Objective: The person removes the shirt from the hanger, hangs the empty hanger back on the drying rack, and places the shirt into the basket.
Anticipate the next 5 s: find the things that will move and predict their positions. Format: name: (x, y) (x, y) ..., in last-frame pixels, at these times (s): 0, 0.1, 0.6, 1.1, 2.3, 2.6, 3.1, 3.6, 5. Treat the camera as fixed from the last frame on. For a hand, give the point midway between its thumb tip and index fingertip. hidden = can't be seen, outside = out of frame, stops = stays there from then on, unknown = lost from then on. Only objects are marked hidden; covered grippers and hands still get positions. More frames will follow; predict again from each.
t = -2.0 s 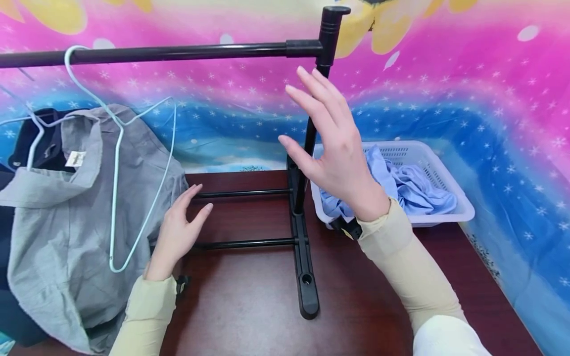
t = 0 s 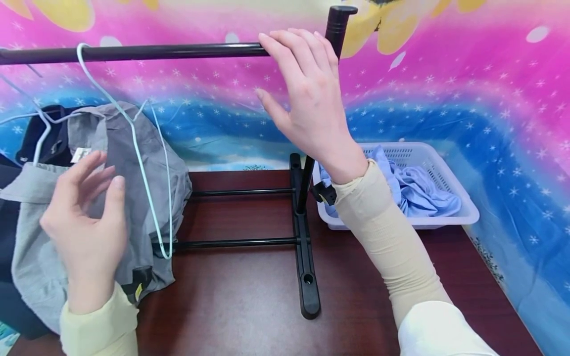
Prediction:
gray collared shirt: (134, 218) (134, 218) (116, 218) (116, 214) (132, 191) (136, 191) (148, 202) (175, 212) (217, 223)
light blue hanger: (47, 126) (47, 126) (47, 126) (52, 126) (33, 114) (26, 116) (68, 137) (123, 160) (212, 189)
left hand: (109, 164) (96, 162) (41, 167) (33, 168) (19, 160) (16, 166) (56, 180) (106, 194) (203, 218)

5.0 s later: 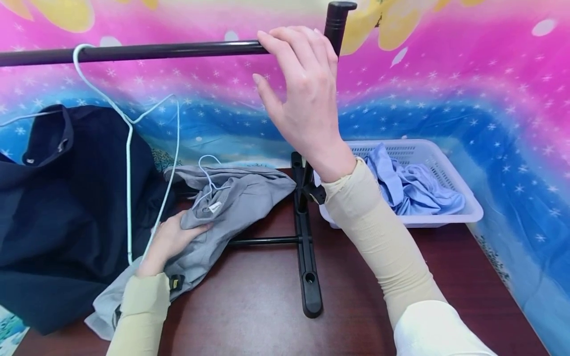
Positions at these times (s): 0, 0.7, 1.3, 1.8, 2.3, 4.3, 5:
gray collared shirt: (218, 222) (220, 225) (213, 212) (219, 217) (250, 223) (298, 243) (297, 244)
light blue hanger: (213, 189) (225, 183) (190, 172) (198, 179) (238, 184) (318, 185) (318, 183)
left hand: (205, 217) (208, 215) (182, 209) (185, 207) (226, 211) unknown
right hand: (259, 49) (263, 70) (266, 158) (269, 183) (314, 186) (383, 210) (386, 205)

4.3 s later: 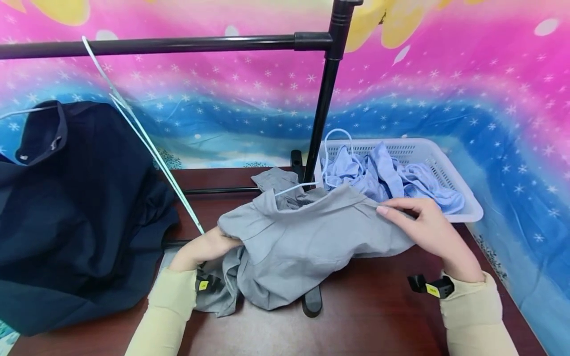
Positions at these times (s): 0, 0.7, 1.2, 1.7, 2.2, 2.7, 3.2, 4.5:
gray collared shirt: (298, 242) (297, 244) (301, 238) (300, 244) (301, 246) (300, 252) (296, 255) (288, 262)
light blue hanger: (319, 184) (319, 182) (322, 175) (320, 186) (318, 186) (316, 190) (317, 194) (307, 212)
right hand: (384, 209) (387, 205) (390, 202) (385, 206) (384, 209) (378, 213) (356, 208) (330, 216)

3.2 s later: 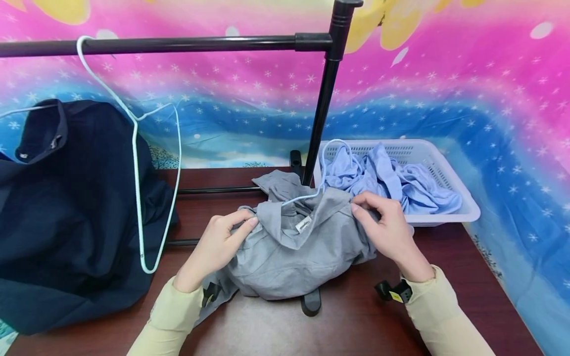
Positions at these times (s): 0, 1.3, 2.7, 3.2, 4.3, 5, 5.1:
light blue hanger: (316, 194) (306, 211) (330, 201) (334, 201) (336, 191) stops
left hand: (259, 223) (287, 222) (253, 212) (247, 230) (248, 237) stops
right hand: (355, 208) (329, 215) (354, 203) (355, 203) (364, 194) (367, 189) (367, 188)

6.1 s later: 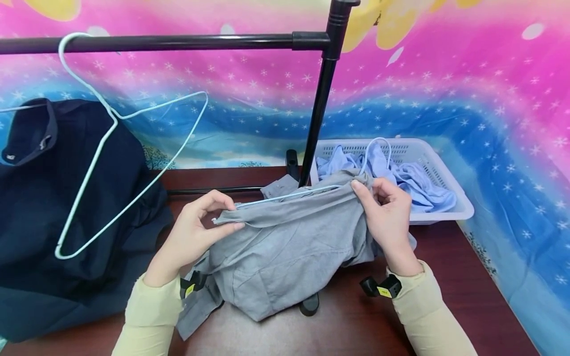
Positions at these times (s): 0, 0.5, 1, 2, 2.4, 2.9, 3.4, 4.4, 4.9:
gray collared shirt: (289, 247) (288, 247) (288, 249) (279, 260) (275, 260) (275, 260) (277, 262) (275, 268) (274, 266)
light blue hanger: (328, 187) (328, 185) (335, 174) (306, 191) (306, 189) (299, 191) (289, 193) (282, 195) (261, 197)
left hand: (240, 218) (236, 217) (247, 227) (270, 216) (216, 182) (238, 189) (264, 199) (281, 200) (264, 193)
right hand: (364, 191) (366, 189) (370, 184) (331, 196) (332, 194) (324, 197) (316, 202) (297, 208) (303, 215)

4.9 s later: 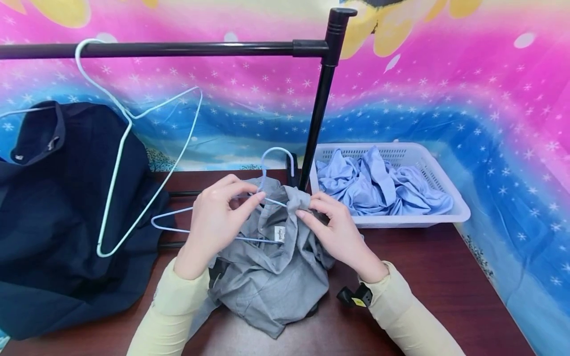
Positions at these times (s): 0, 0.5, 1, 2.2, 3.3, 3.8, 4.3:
light blue hanger: (262, 198) (234, 186) (212, 182) (164, 104) (180, 109) (172, 112) (172, 112)
left hand: (265, 194) (235, 180) (212, 175) (159, 93) (177, 100) (175, 91) (256, 153)
right hand: (302, 215) (311, 211) (320, 205) (317, 208) (317, 210) (317, 211) (312, 211)

